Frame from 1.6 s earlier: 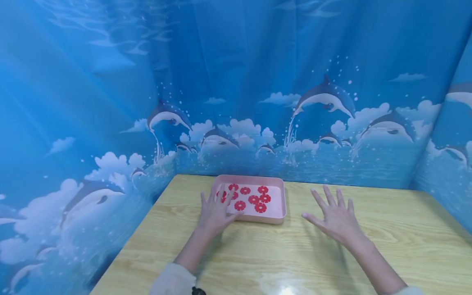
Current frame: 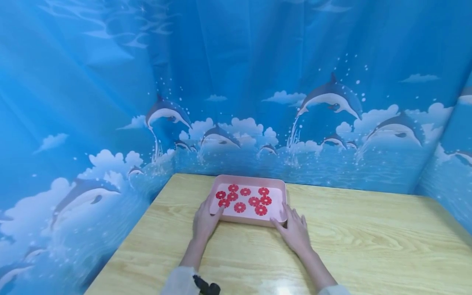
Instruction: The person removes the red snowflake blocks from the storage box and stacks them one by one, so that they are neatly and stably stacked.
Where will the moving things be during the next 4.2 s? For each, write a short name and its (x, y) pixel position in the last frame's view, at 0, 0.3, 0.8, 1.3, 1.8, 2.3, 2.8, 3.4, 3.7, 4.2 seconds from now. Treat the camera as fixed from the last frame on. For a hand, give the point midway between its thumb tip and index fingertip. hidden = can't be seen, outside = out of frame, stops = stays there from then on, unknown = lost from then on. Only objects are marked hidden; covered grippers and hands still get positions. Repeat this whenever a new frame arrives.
pink plastic tray: (249, 201) (249, 201) (252, 204) (257, 210) (262, 216) (268, 221) (277, 229) (283, 236) stops
left hand: (216, 200) (215, 201) (217, 205) (221, 211) (225, 216) (231, 221) (236, 230) (240, 238) (241, 239) (234, 227)
right hand: (277, 210) (278, 212) (282, 216) (289, 223) (297, 229) (303, 235) (312, 245) (320, 254) (323, 257) (318, 243)

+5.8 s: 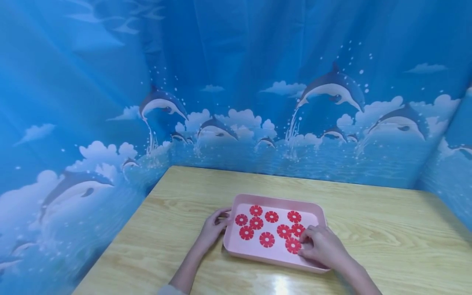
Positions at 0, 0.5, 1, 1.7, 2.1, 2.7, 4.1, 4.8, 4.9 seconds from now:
red snowflake block: (293, 245) (292, 244) (296, 237) (330, 227) (345, 230) (346, 235) stops
right hand: (299, 249) (300, 248) (305, 241) (337, 231) (351, 235) (352, 240) (329, 226) (304, 231) (303, 232)

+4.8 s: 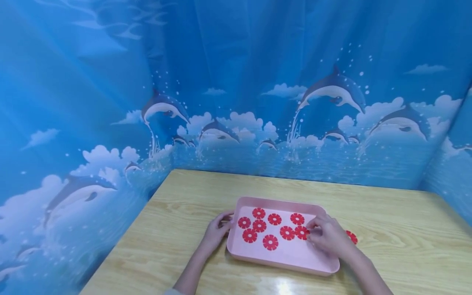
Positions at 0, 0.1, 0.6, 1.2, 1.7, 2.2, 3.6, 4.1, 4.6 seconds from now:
red snowflake block: (302, 233) (302, 232) (302, 232) (296, 234) (298, 231) (322, 223) (348, 235) stops
right hand: (307, 233) (307, 234) (307, 234) (302, 235) (305, 235) (329, 228) (357, 242) stops

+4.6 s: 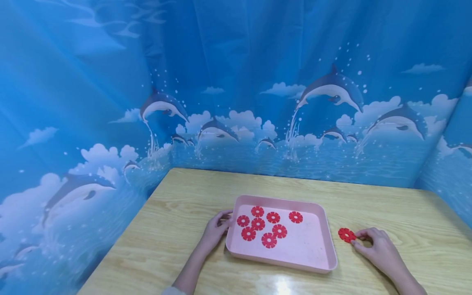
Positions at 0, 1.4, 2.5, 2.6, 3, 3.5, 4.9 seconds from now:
right hand: (354, 240) (352, 232) (299, 220) (299, 220) (299, 223) (295, 219) (294, 219)

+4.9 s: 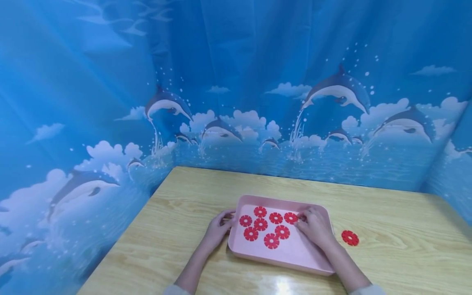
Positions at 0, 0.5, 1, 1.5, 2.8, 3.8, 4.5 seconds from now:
red snowflake block: (291, 218) (290, 217) (290, 215) (296, 211) (349, 224) (352, 236) (351, 237)
right hand: (296, 220) (297, 221) (295, 218) (302, 216) (356, 231) (359, 242) (359, 242)

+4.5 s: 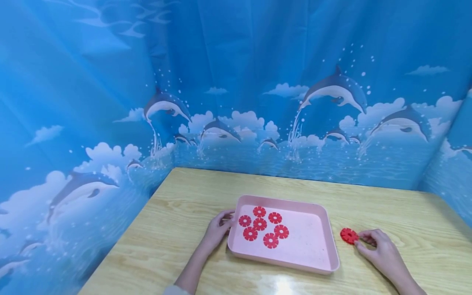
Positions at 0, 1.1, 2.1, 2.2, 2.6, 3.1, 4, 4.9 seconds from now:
right hand: (357, 241) (358, 241) (359, 238) (360, 235) (340, 226) (294, 227) (284, 234) (286, 233)

